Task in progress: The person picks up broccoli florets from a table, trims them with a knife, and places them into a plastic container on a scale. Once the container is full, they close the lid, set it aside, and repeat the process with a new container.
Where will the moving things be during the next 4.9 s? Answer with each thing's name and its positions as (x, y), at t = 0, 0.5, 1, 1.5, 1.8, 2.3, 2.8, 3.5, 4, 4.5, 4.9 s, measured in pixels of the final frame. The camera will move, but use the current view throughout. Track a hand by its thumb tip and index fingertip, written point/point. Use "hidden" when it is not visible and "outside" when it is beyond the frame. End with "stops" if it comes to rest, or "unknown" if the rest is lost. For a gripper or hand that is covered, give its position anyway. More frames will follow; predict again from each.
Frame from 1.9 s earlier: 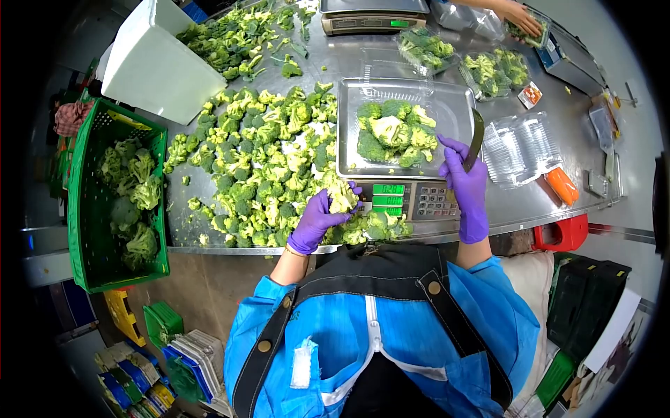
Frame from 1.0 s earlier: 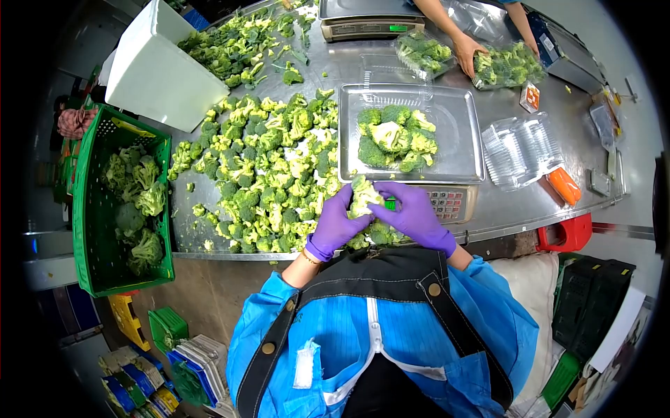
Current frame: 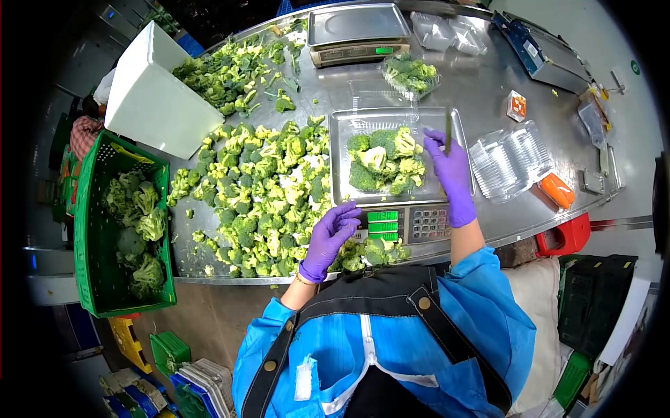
curved knife with wooden handle: (448, 141) (430, 147) (445, 139) (451, 178) (426, 193) (413, 194) (426, 134) hidden hidden (405, 191) (391, 180)
large broccoli floret: (405, 143) (405, 143) (411, 137) (436, 155) (400, 180) (380, 191) (403, 143) stops
right hand: (425, 142)/(428, 135) (410, 161)/(417, 133) (417, 144)/(423, 131) (449, 157)/(439, 157) (420, 174)/(410, 177) (390, 198)/(392, 190) (408, 146)/(414, 135) (405, 187)/(427, 146) (403, 182)/(429, 147) (401, 196)/(406, 172) (399, 188)/(397, 175)

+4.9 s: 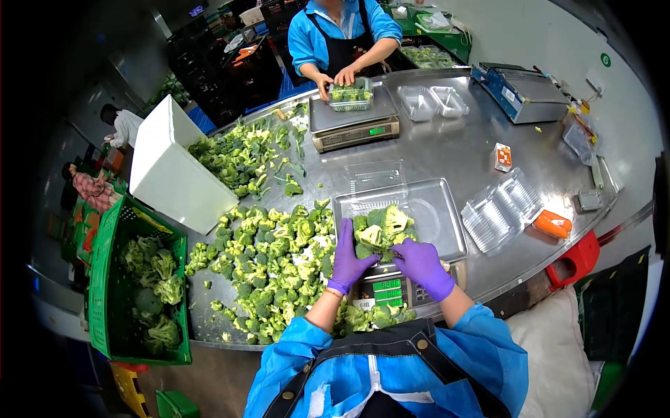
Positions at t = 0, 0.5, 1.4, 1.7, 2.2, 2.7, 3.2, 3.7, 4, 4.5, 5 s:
curved knife with wooden handle: (389, 253) (403, 254) (438, 236) (439, 239) (448, 241) (461, 239) (443, 241) (435, 237) (435, 226) (436, 207) (419, 193)
large broccoli floret: (396, 219) (396, 219) (396, 219) (396, 219) (396, 219) (396, 219) (396, 219) (396, 219) (394, 220) (399, 201) (401, 202)
left hand: (378, 256)/(349, 219) (377, 257)/(349, 220) (340, 199)/(335, 185) (326, 240)/(322, 228) (325, 257)/(321, 246) (322, 263)/(319, 252) (361, 255)/(357, 238) (365, 251)/(361, 232) (376, 250)/(371, 230) (373, 250)/(370, 231) (366, 247)/(357, 226)
right hand: (396, 259)/(394, 248) (396, 258)/(397, 247) (421, 242)/(419, 236) (420, 243)/(417, 238) (427, 241)/(423, 237) (440, 238)/(436, 234) (422, 246)/(420, 239) (417, 243)/(421, 227) (400, 234)/(403, 205) (416, 215)/(418, 204) (410, 209)/(406, 185)

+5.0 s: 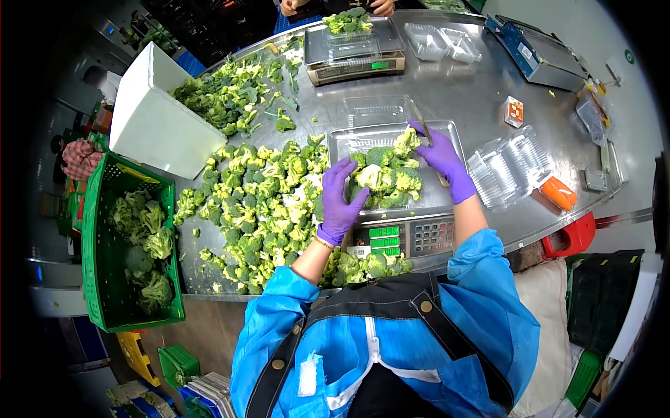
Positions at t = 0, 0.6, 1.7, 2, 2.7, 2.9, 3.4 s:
curved knife with wooden handle: (427, 134) (438, 148) (438, 142) (442, 148) (449, 135) (445, 156) (450, 184)
large broccoli floret: (406, 142) (401, 147) (375, 141) (369, 136) (391, 160) stops
left hand: (365, 189)/(355, 165) (371, 185)/(360, 159) (363, 153)/(359, 145) (361, 152)/(354, 138) (333, 164)/(334, 153) (320, 168)/(333, 155) (352, 206)/(343, 172)
right hand: (416, 150)/(412, 124) (415, 146)/(414, 142) (419, 141)/(414, 131) (424, 148)/(421, 142) (434, 122)/(424, 116) (423, 163)/(423, 144) (433, 190)/(433, 164)

